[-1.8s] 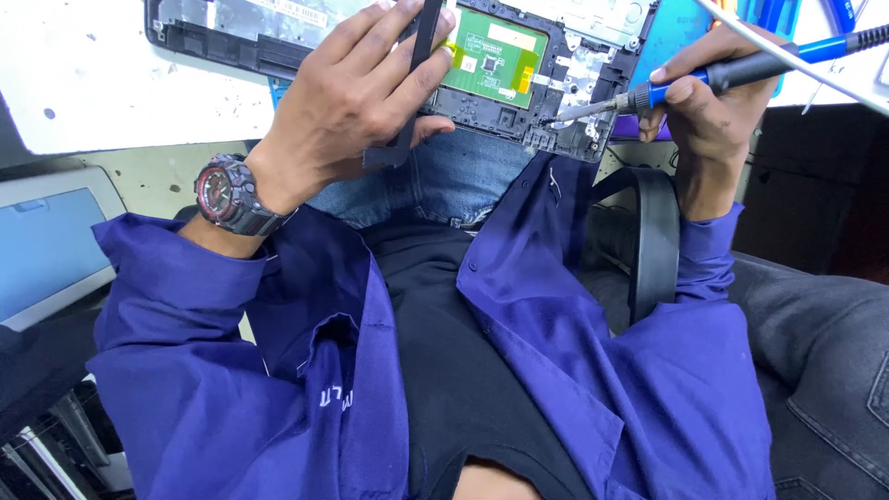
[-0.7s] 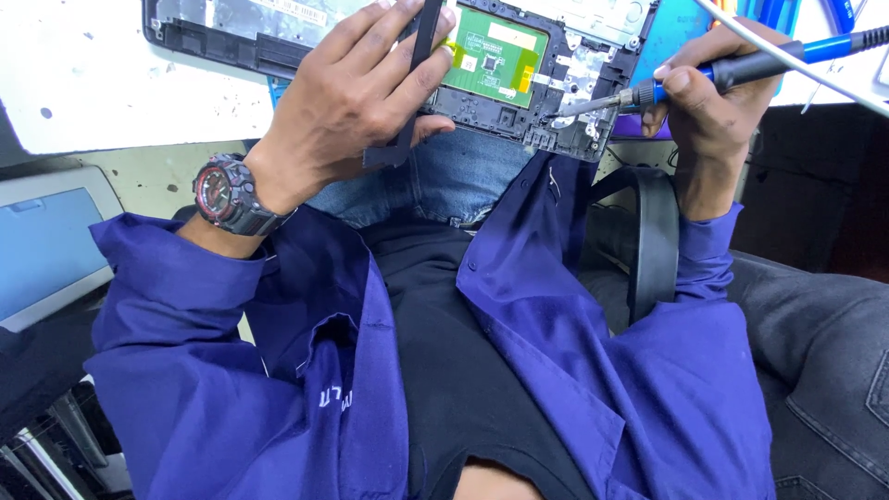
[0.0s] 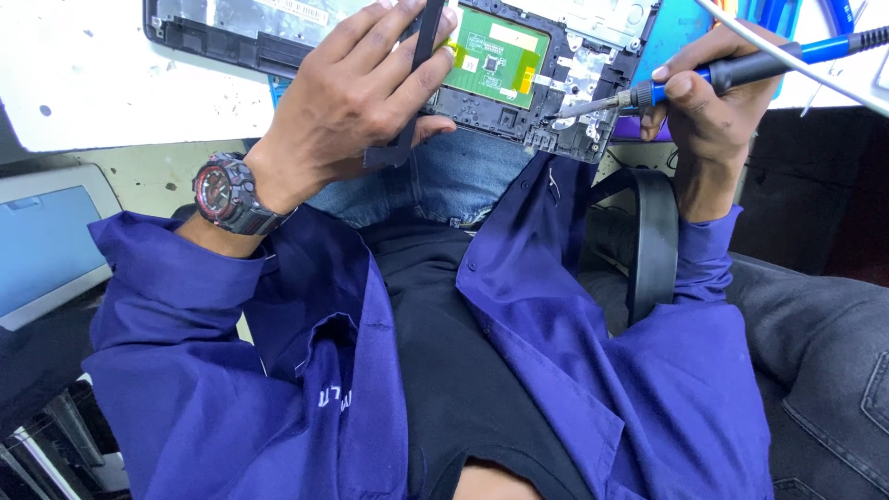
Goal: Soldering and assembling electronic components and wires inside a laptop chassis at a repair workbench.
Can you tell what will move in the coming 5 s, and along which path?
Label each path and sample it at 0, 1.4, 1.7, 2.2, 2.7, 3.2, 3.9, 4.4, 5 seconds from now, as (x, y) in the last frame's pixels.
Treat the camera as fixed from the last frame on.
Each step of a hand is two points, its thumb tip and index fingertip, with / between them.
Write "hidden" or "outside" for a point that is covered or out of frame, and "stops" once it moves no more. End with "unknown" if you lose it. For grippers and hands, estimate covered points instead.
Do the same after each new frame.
blue and black soldering iron: (722, 75) (722, 73) (726, 71) (725, 73) (725, 72) (726, 71) (720, 68) (722, 68) (741, 44)
laptop top case with green touchpad board: (465, 35) (465, 36) (465, 36) (466, 37) (466, 37) (466, 36) (466, 38) (467, 38) outside
flat black L-shaped strip: (418, 69) (419, 71) (419, 72) (420, 73) (419, 73) (420, 72) (420, 73) (419, 73) (430, 25)
right hand: (667, 77)/(662, 78) (681, 95)/(663, 75) (679, 77)/(666, 70) (681, 79)/(668, 73) (682, 83)/(668, 72) (688, 85)/(669, 71) (685, 92)/(659, 69) (686, 94)/(660, 73) (703, 48)/(699, 35)

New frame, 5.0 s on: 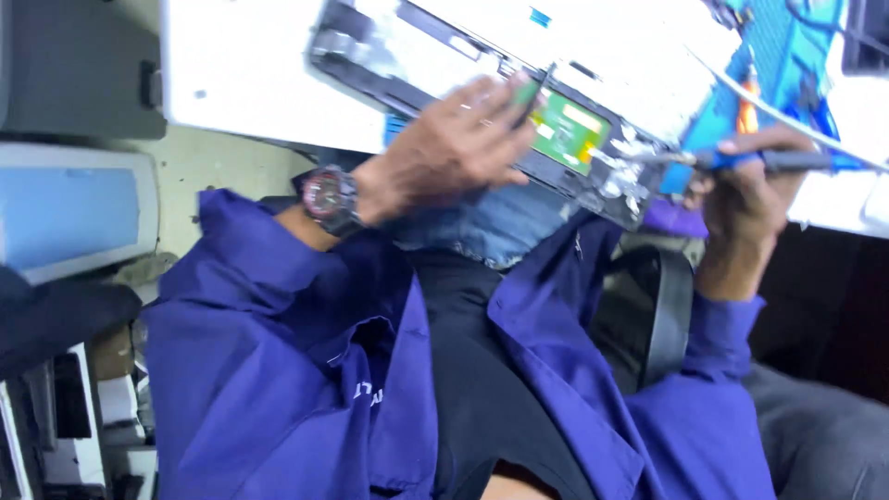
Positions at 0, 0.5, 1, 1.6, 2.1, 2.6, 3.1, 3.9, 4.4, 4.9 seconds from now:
blue and black soldering iron: (757, 160) (695, 175) (257, 3) (242, 7) outside stops
laptop top case with green touchpad board: (535, 56) (530, 22) stops
flat black L-shaped strip: (533, 97) (539, 184) (544, 252) (522, 226) (533, 270) (565, 238) (605, 199) (778, 105) (797, 105) (783, 97)
left hand: (533, 181)/(539, 120) (530, 238)/(543, 208) (513, 294)/(520, 267) (507, 292)/(510, 270) (507, 305)/(521, 285) (549, 271)/(532, 250) (546, 218)/(558, 192) (602, 200)/(613, 162) (613, 205)/(623, 166) (565, 171)/(557, 166)
right hand: (731, 156)/(726, 147) (647, 206)/(620, 135) (245, 18)/outside (284, 84)/outside (421, 121)/(367, 79) (559, 249)/(542, 216) (678, 171)/(667, 150) (780, 85)/(794, 113) (804, 92)/(797, 83) (850, 99)/(848, 83)

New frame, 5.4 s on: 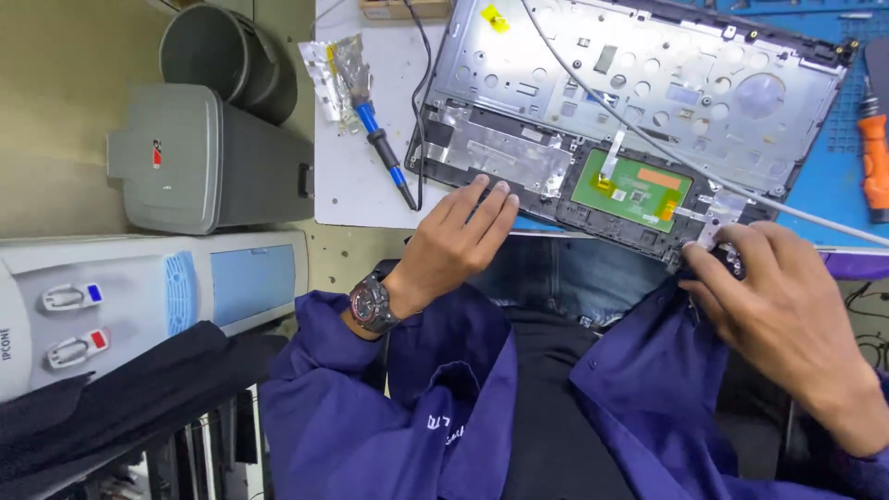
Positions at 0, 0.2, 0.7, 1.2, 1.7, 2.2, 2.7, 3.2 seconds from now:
laptop top case with green touchpad board: (625, 118) (629, 108) (666, 105) (649, 123) (623, 124) (611, 119) stops
left hand: (501, 210)/(513, 201) (504, 203)/(511, 198) (517, 154)/(525, 150) (508, 178)/(520, 170) (503, 200)/(513, 193) (514, 215)/(525, 197) (517, 220)/(528, 203) (513, 216)/(521, 200)
right hand: (686, 283)/(693, 250) (693, 256)/(692, 260) (688, 270)/(691, 283) (686, 283)/(694, 279) (696, 269)/(700, 268) (836, 269)/(868, 285) outside outside

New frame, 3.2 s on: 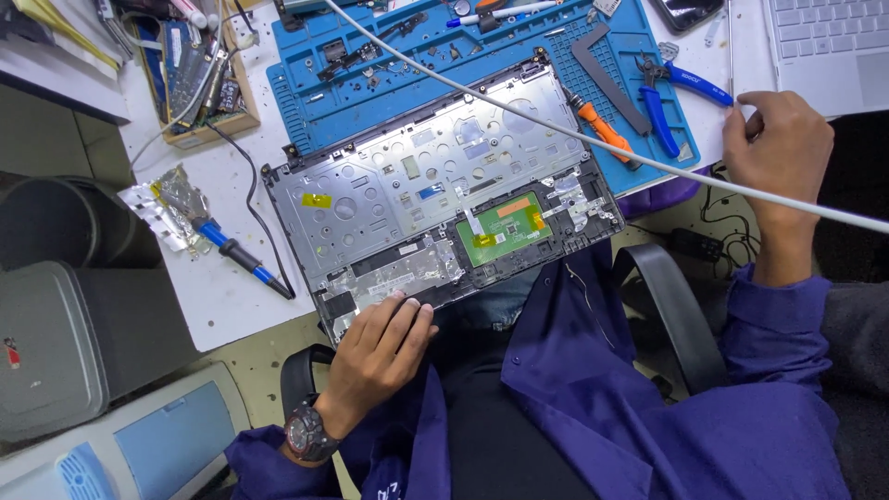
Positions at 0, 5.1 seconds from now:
left hand: (434, 325)/(428, 309) (424, 27)/(440, 36)

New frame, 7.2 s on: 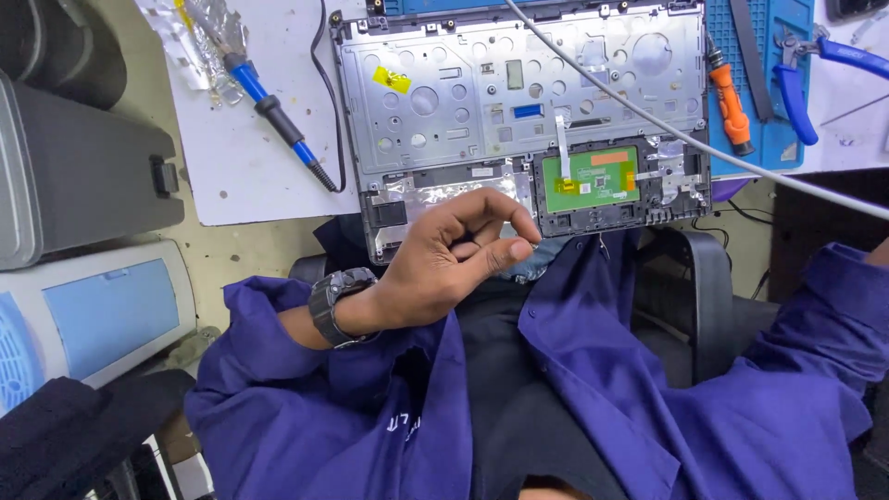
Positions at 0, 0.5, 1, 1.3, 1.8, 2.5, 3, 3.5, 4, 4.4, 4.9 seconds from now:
long screwdriver with red handle: hidden outside (857, 152) (831, 175) (706, 220) (686, 196) (683, 203) (688, 256) (673, 249) (680, 234) (648, 224)
tiny screw: (535, 246) (536, 237) (532, 234) (517, 206) (503, 181) hidden hidden (477, 166) (469, 164) (468, 167) (457, 173)
left hand: (531, 246)/(539, 231) (531, 237)/(527, 233) (528, 232)/(522, 229) (510, 209)/(511, 202) (496, 188)/(499, 178) (494, 200)/(503, 200) (488, 189)/(492, 182) (462, 162)/(466, 158) (461, 165)/(465, 163) (465, 168)/(461, 161) (457, 178)/(449, 163)

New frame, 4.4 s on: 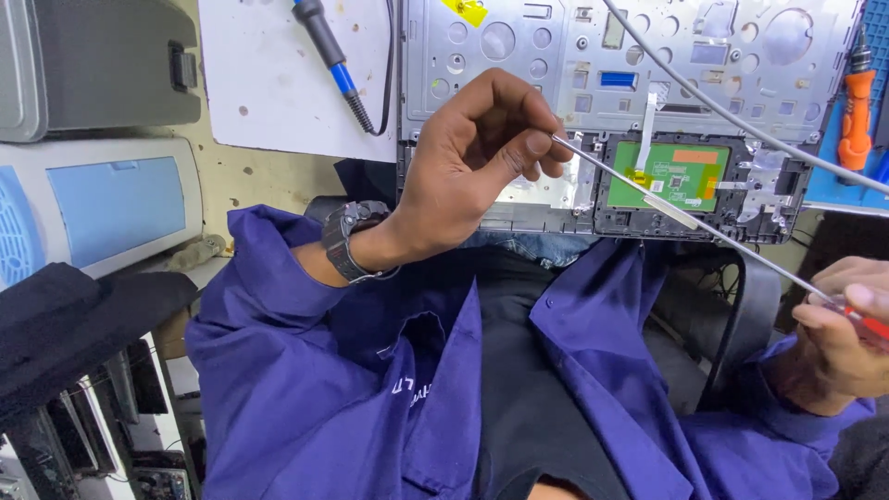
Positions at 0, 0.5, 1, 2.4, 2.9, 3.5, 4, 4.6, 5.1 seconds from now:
long screwdriver with red handle: (743, 250) (716, 235) (793, 205) (749, 187) hidden hidden hidden hidden hidden
tiny screw: (553, 136) (537, 141) hidden (613, 313) (622, 289) (627, 273) (623, 272) (620, 270) (626, 266)
left hand: (550, 137)/(545, 127) (533, 146)/(532, 127) (546, 183)/(537, 168) (608, 322)/(611, 304) (614, 288)/(618, 277) (612, 276)/(620, 263) (605, 278)/(586, 241) (609, 275)/(573, 233) (611, 270)/(581, 236)
right hand: (800, 303)/(856, 288) (803, 289)/(779, 256) (866, 234)/(820, 233) (816, 215)/(807, 215) outside (685, 263)/(684, 248) (645, 271)/(640, 260) (640, 271)/(633, 262) (645, 281)/(634, 263)

